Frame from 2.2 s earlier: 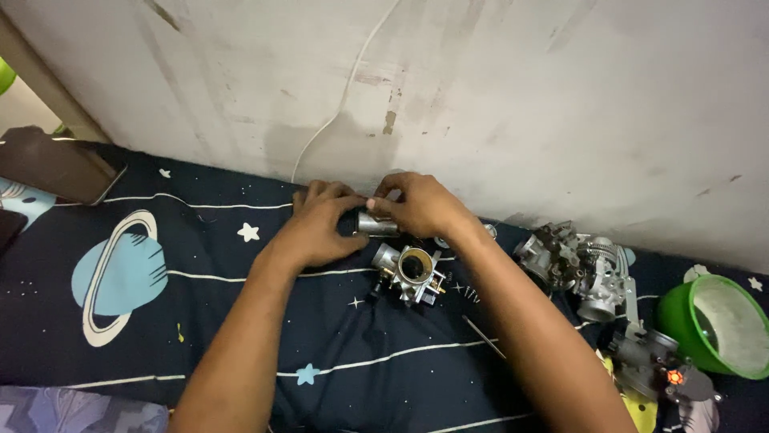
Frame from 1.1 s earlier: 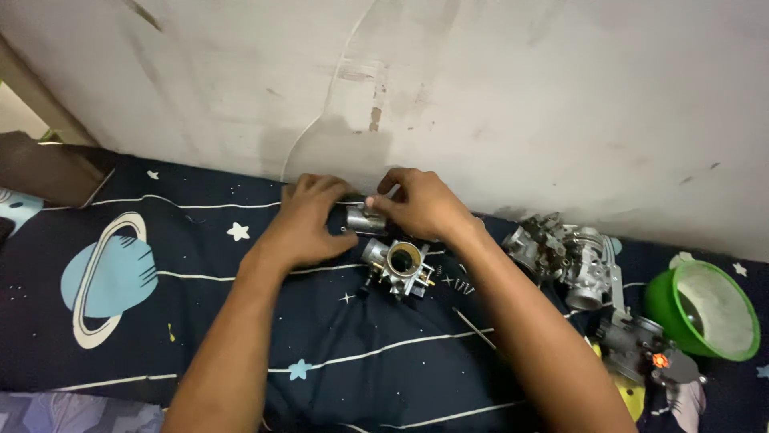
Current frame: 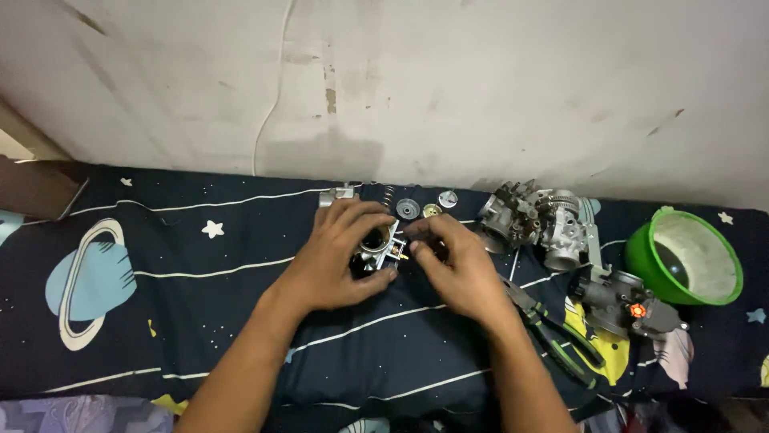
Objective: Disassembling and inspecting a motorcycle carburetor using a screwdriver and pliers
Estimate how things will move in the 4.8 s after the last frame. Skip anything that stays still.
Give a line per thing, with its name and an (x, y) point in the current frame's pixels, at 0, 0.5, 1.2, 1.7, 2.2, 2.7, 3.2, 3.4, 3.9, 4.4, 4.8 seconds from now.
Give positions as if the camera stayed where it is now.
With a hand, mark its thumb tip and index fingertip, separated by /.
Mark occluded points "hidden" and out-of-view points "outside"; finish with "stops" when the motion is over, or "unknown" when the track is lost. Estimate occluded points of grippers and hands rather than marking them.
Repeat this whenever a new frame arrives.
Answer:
left hand: (390, 280)/(392, 227) (393, 276)/(393, 225) (381, 272)/(392, 230) (379, 277)/(397, 237) (375, 278)/(405, 242) (371, 278)/(403, 241) (386, 299)/(401, 240) (386, 299)/(393, 221) (365, 287)/(363, 224) (366, 273)/(361, 225) (375, 259)/(371, 234)
right hand: (411, 245)/(406, 232) (412, 247)/(402, 236) (410, 261)/(404, 252) (407, 261)/(401, 260) (402, 269)/(403, 269) (402, 265)/(407, 270) (412, 254)/(411, 255) (411, 260)/(412, 249) (409, 250)/(403, 238) (414, 250)/(408, 239) (412, 255)/(407, 248)

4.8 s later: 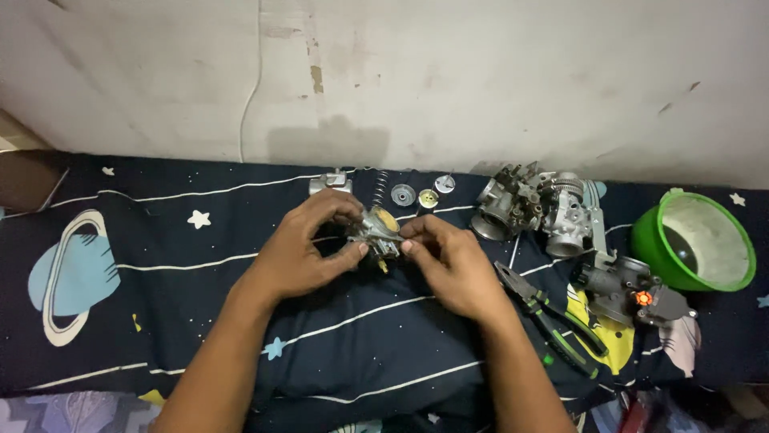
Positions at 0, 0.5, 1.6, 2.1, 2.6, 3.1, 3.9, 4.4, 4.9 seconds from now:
left hand: (366, 248)/(360, 222) (381, 273)/(373, 216) (372, 281)/(389, 227) (371, 277)/(380, 230) (379, 269)/(351, 233) (386, 280)/(347, 238) (387, 283)/(358, 240) stops
right hand: (405, 244)/(400, 236) (405, 247)/(399, 242) (399, 285)/(395, 247) (401, 285)/(395, 248) (389, 282)/(397, 232) (395, 281)/(392, 216) (391, 276)/(390, 208) (394, 271)/(390, 208) (391, 278)/(399, 214)

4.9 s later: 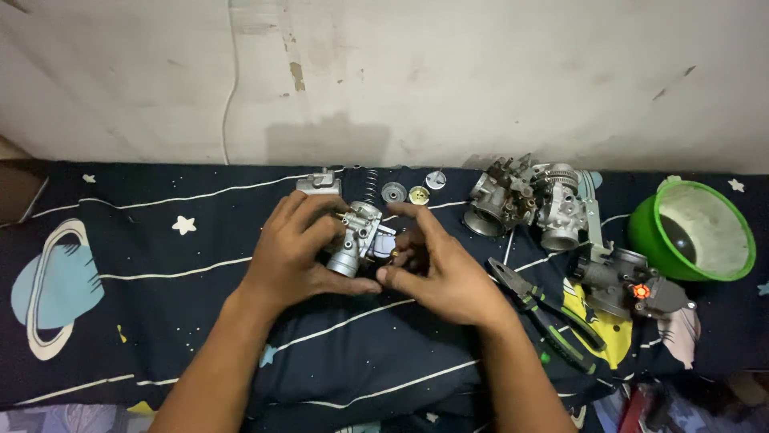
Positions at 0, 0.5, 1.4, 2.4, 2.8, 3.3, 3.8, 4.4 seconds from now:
silver carburetor body: (358, 241) (359, 241) (356, 239) (357, 241) (358, 243) (365, 239) (374, 250) (375, 253)
left hand: (380, 281)/(339, 240) (377, 285)/(342, 240) (377, 277)/(331, 240) (374, 283)/(325, 244) (380, 284)/(325, 246) (374, 283)/(328, 242) (386, 306)/(360, 209) (387, 310)/(369, 218)
right hand: (379, 281)/(386, 214) (380, 275)/(382, 219) (402, 257)/(396, 212) (394, 250)/(401, 206) (401, 249)/(404, 209) (407, 240)/(399, 223) (409, 236)/(393, 223) (405, 236)/(391, 225)

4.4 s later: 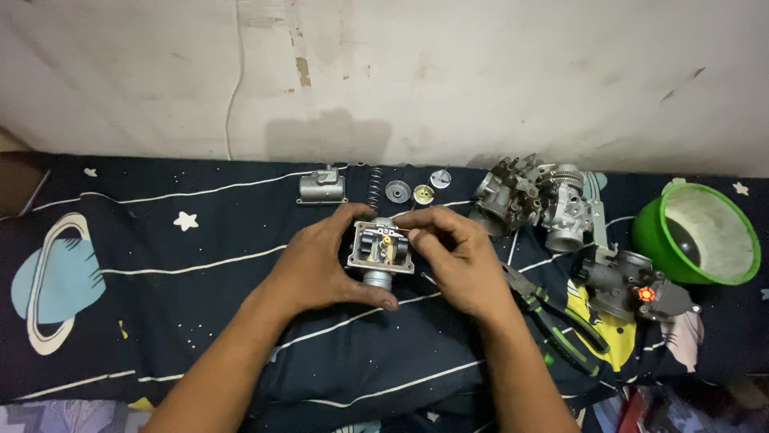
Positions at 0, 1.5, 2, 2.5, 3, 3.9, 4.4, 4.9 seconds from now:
left hand: (392, 309)/(374, 215) (385, 311)/(379, 221) (386, 321)/(382, 226) (381, 296)/(381, 226) (389, 287)/(381, 222) (391, 288)/(385, 214) (387, 291)/(385, 212) (389, 297)/(390, 216)
right hand: (411, 235)/(396, 223) (397, 233)/(389, 213) (395, 230)/(388, 220) (393, 228)/(391, 221) (397, 226)/(391, 217) (413, 220)/(407, 206) (432, 226)/(426, 220) (431, 235)/(425, 229)

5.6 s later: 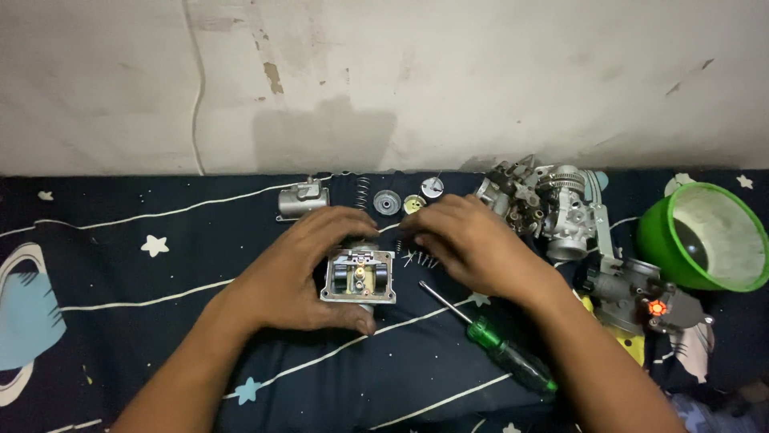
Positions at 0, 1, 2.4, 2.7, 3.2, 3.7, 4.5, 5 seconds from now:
black twin carburetor float: (359, 275) (358, 272) (368, 256) (388, 244) (412, 196) (389, 213) (384, 229) (386, 228)
left hand: (376, 336)/(372, 239) (341, 297)/(338, 266) (365, 277)/(352, 248) (388, 267)/(373, 233) (402, 224)/(396, 193) (371, 237)/(365, 205) (364, 245)/(366, 226) (366, 247)/(366, 227)
right hand: (417, 240)/(405, 232) (384, 295)/(381, 265) (398, 276)/(403, 250) (410, 272)/(408, 228) (433, 221)/(435, 188) (407, 234)/(407, 206) (410, 249)/(403, 226) (420, 243)/(407, 229)

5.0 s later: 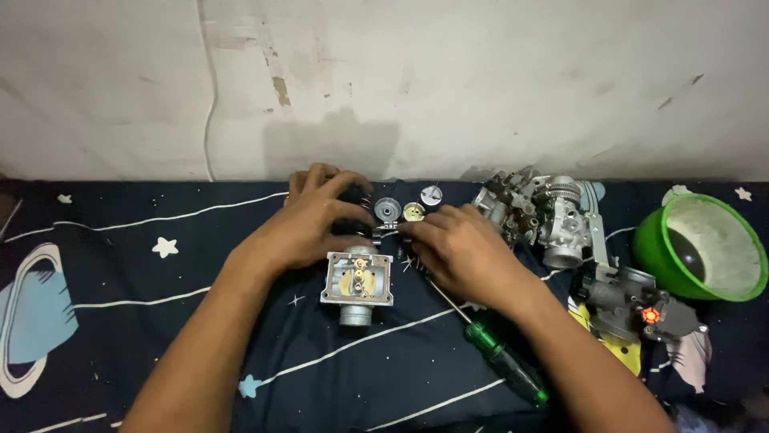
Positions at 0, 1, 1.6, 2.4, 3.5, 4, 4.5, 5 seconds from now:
left hand: (366, 251)/(367, 232) (364, 248)/(366, 229) (338, 259)/(349, 246) (347, 298)/(347, 252) (386, 257)/(385, 233) (385, 254)/(383, 232) (384, 251)/(381, 228) (373, 269)/(369, 226)
right hand: (418, 248)/(406, 234) (418, 249)/(411, 240) (390, 263)/(381, 246) (366, 269)/(355, 261) (401, 250)/(403, 246) (412, 274)/(411, 257) (411, 246)/(410, 239) (395, 251)/(391, 243)

